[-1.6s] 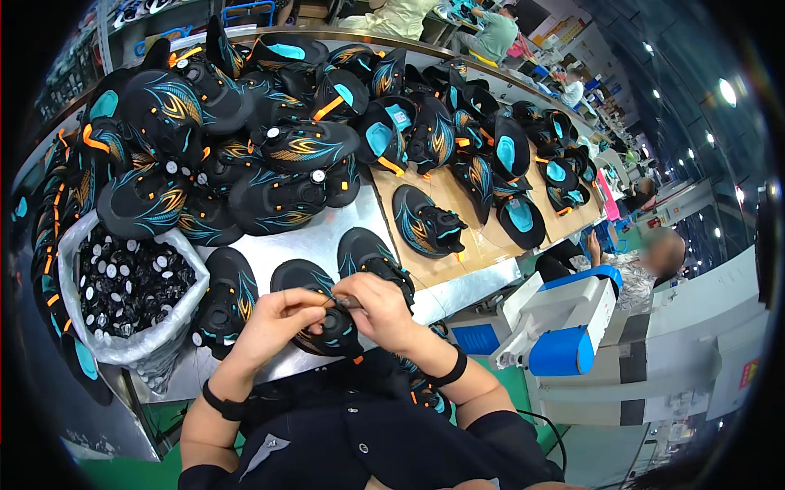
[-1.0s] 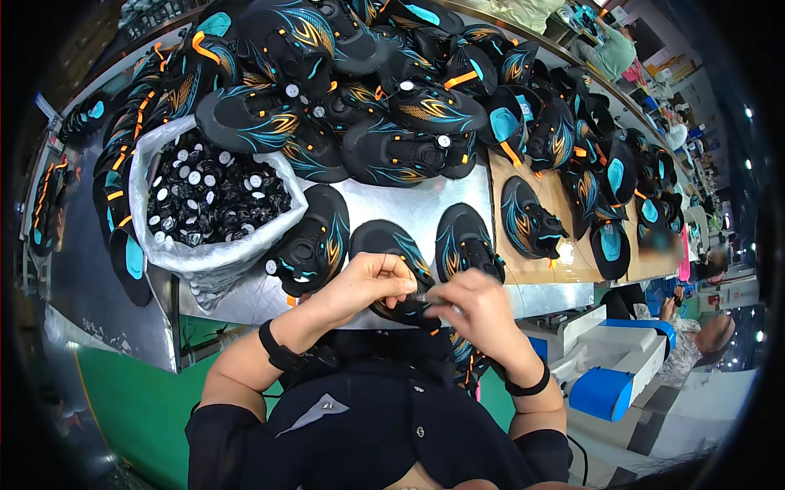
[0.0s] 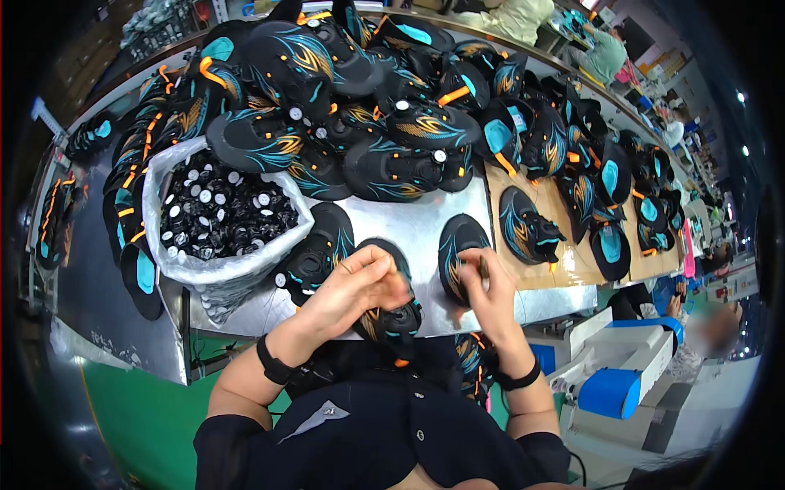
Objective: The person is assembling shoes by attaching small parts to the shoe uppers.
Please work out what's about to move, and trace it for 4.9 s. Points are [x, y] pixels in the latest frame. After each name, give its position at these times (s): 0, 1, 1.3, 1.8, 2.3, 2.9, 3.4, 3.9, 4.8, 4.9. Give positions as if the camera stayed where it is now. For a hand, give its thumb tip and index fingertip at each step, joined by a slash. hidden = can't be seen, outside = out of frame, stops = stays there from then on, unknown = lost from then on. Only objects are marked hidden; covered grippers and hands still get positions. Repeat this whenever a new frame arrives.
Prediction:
small metal thread snips: [483, 269] [458, 288] [422, 302] [425, 290] [449, 287] hidden hidden [548, 274] [471, 285] [470, 286]
black shoe upper with teal and orange pattern: [388, 296] [390, 277] [389, 278] [388, 278] [378, 297] [417, 32] [412, 44] stops
black shoe upper with teal and orange pattern: [465, 255] [465, 255] [465, 255] [465, 255] [465, 255] [432, 256] [409, 251] [414, 274] stops
black shoe upper with teal and orange pattern: [498, 138] [498, 138] [498, 138] [498, 138] [498, 138] [498, 138] [547, 137] [492, 237] [483, 236] [483, 236]
left hand: [387, 264]/[392, 276] [405, 292]/[413, 288] [404, 290]/[405, 296] [407, 290]/[399, 291] [387, 302]/[383, 321] [427, 51]/[437, 19] [417, 318]/[448, 283] [252, 217]/[249, 208] [404, 270]/[411, 258] [402, 271]/[410, 257]
right hand: [447, 282]/[450, 267] [427, 296]/[432, 292] [422, 313]/[430, 294] [424, 306]/[420, 267] [453, 286]/[456, 280] [466, 251]/[468, 235] [548, 169]/[556, 158] [538, 276]/[533, 268] [434, 288]/[434, 284] [431, 289]/[432, 285]

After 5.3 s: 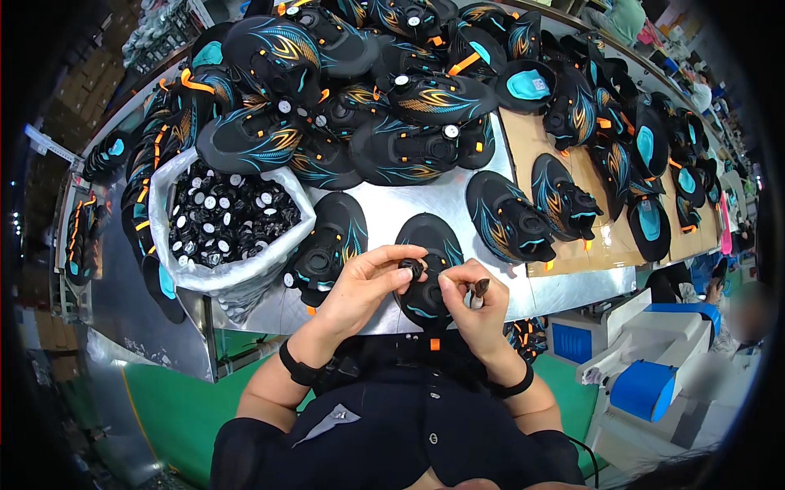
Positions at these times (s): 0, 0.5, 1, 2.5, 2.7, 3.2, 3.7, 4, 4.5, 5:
small metal thread snips: [478, 292] [460, 284] [491, 231] [488, 245] [489, 244] [475, 264] [505, 236] [511, 256] [495, 267] [478, 279]
black shoe upper with teal and orange pattern: [428, 269] [425, 266] [416, 269] [414, 273] [411, 276] [408, 278] [405, 282] [417, 249] [409, 259] [410, 270]
round black lacing dial: [411, 268] [412, 277] [459, 233] [459, 250] [460, 251] [437, 269] [433, 280] hidden hidden hidden
left hand: [407, 277]/[422, 254] [407, 283]/[414, 237] [409, 333]/[418, 328] [437, 265]/[425, 272] [438, 263]/[430, 267] [433, 293]/[429, 262] [445, 295]/[449, 270] [365, 224]/[379, 234] [434, 266]/[433, 268] [432, 275]/[436, 273]
right hand: [442, 281]/[445, 282] [426, 293]/[430, 277] [462, 240]/[462, 235] [466, 253]/[462, 248] [470, 254]/[464, 250] [445, 277]/[446, 265] [476, 242]/[473, 247] [505, 260]/[497, 273] [498, 272]/[491, 252] [445, 280]/[453, 275]

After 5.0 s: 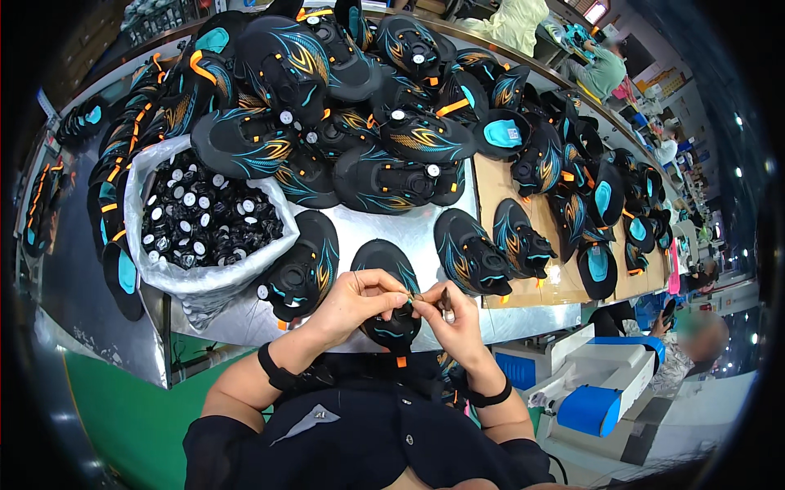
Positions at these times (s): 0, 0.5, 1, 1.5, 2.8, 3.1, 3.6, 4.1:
small metal thread snips: [445, 306] [429, 309] [432, 300] hidden [451, 312] [437, 310] [430, 296] [525, 255]
black shoe upper with teal and orange pattern: [386, 294] [387, 294] [379, 316] [381, 292] [383, 294] [382, 296] [381, 299] [384, 273]
left hand: [405, 300]/[408, 298] [407, 310]/[403, 310] [399, 297]/[397, 312] [389, 272]/[399, 279] [404, 298]/[407, 298] [411, 303]/[409, 306] [411, 300]/[404, 299] [384, 241]/[380, 240]
right hand: [415, 305]/[422, 302] [423, 322]/[423, 294] [443, 303]/[444, 298] [405, 318]/[402, 298] [425, 317]/[438, 306] [419, 339]/[418, 311] [434, 310]/[436, 296] [515, 257]/[520, 246]

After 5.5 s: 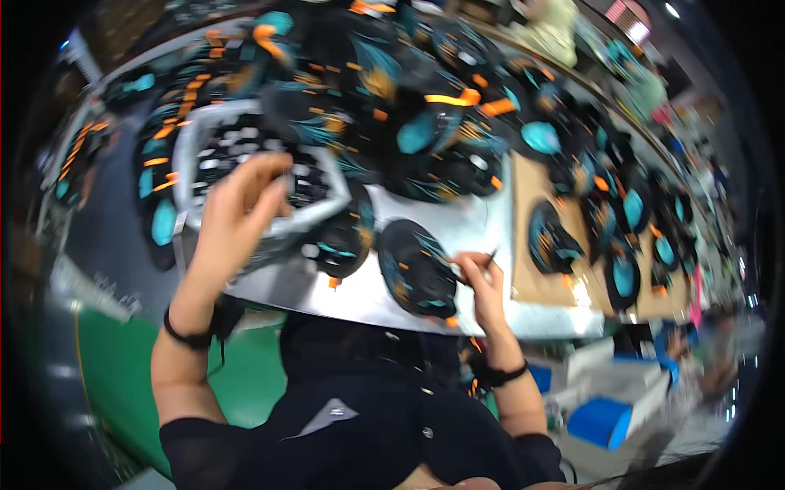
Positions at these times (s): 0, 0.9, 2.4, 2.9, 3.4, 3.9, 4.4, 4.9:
small metal thread snips: [487, 262] [491, 295] [479, 298] [465, 286] [509, 287] [518, 288] [502, 285] [499, 295]
black shoe upper with teal and orange pattern: [417, 269] [440, 292] [444, 296] [437, 296] [441, 306] [447, 297] [442, 301] [444, 293]
round black lacing dial: hidden [437, 264] [443, 280] [445, 281] [484, 282] [493, 286] [477, 289] [458, 300]
left hand: [284, 186]/[288, 164] [433, 265]/[441, 254] [444, 285]/[451, 252] [441, 286]/[447, 241] [449, 288]/[458, 282] [467, 297]/[456, 298] [467, 297]/[467, 279] [455, 307]/[453, 299]
right hand: [466, 260]/[460, 264] [460, 285]/[461, 284] [460, 293]/[467, 287] [445, 286]/[454, 271] [492, 284]/[486, 282] [499, 290]/[493, 284] [480, 295]/[475, 290] [471, 299]/[469, 291]

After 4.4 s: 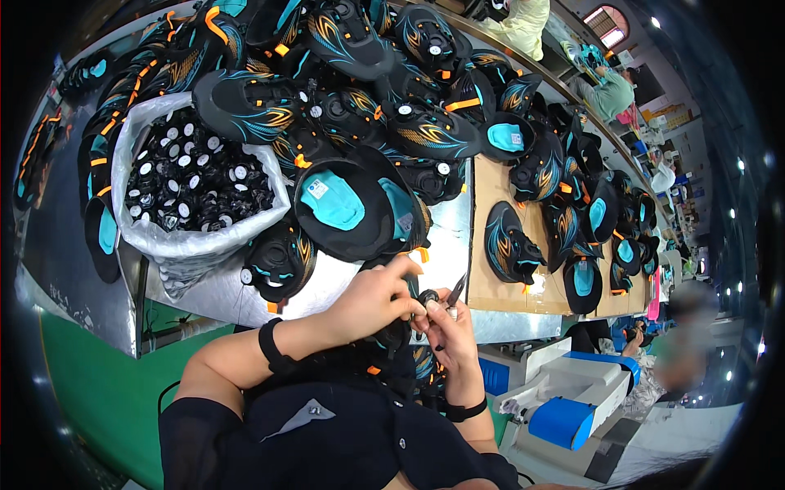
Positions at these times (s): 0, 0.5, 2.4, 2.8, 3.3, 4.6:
small metal thread snips: [455, 293] [452, 303] [473, 318] [432, 319] [432, 317] [466, 298]
black shoe upper with teal and orange pattern: [390, 312] [392, 304] [405, 305] [399, 303] [398, 299] [380, 306]
round black lacing dial: [428, 298] [408, 311] hidden hidden hidden hidden
left hand: [417, 309]/[417, 288] [404, 318]/[402, 309] [420, 315]/[426, 308] [412, 309]/[411, 308] [413, 312]/[409, 308] [410, 305]/[407, 297]
right hand: [431, 304]/[425, 298] [422, 309]/[419, 300] [441, 316]/[441, 315] [439, 322]/[449, 312] [424, 332]/[428, 295] [432, 293]/[429, 293]

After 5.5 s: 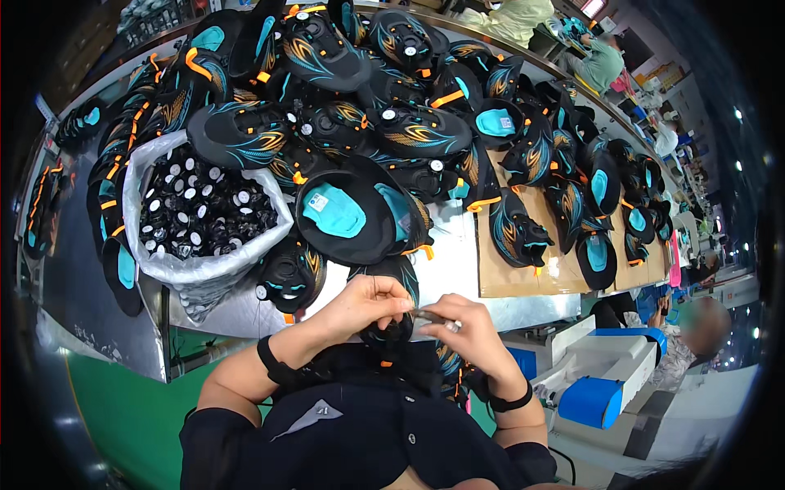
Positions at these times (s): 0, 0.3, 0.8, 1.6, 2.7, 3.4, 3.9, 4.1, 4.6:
small metal thread snips: [434, 318] [434, 301] [450, 309] hidden [513, 311] [461, 327] [446, 319] [433, 316] [487, 290]
black shoe upper with teal and orange pattern: [385, 300] [384, 302] [383, 321] [289, 140] stops
black shoe upper with teal and orange pattern: [478, 175] [478, 175] [478, 175] [528, 194] [420, 298] [420, 298] [414, 294] [417, 298] [405, 302]
round black lacing dial: hidden hidden hidden hidden [420, 302] [413, 300] [413, 316] [416, 301] [458, 286]
left hand: [408, 302]/[408, 307] [411, 301]/[407, 304] [377, 322]/[372, 338] [269, 164]/[264, 140] [418, 308]/[425, 295] [411, 306]/[421, 286] [404, 320]/[420, 278] [406, 310]/[415, 255] [424, 296]/[428, 299]
right hand: [428, 326]/[430, 303] [424, 321]/[426, 283] [449, 305]/[452, 303] [549, 228]/[546, 233] [481, 306]/[479, 301] [434, 312]/[436, 314] [414, 328]/[421, 302] [417, 314]/[426, 295] [463, 290]/[458, 287]

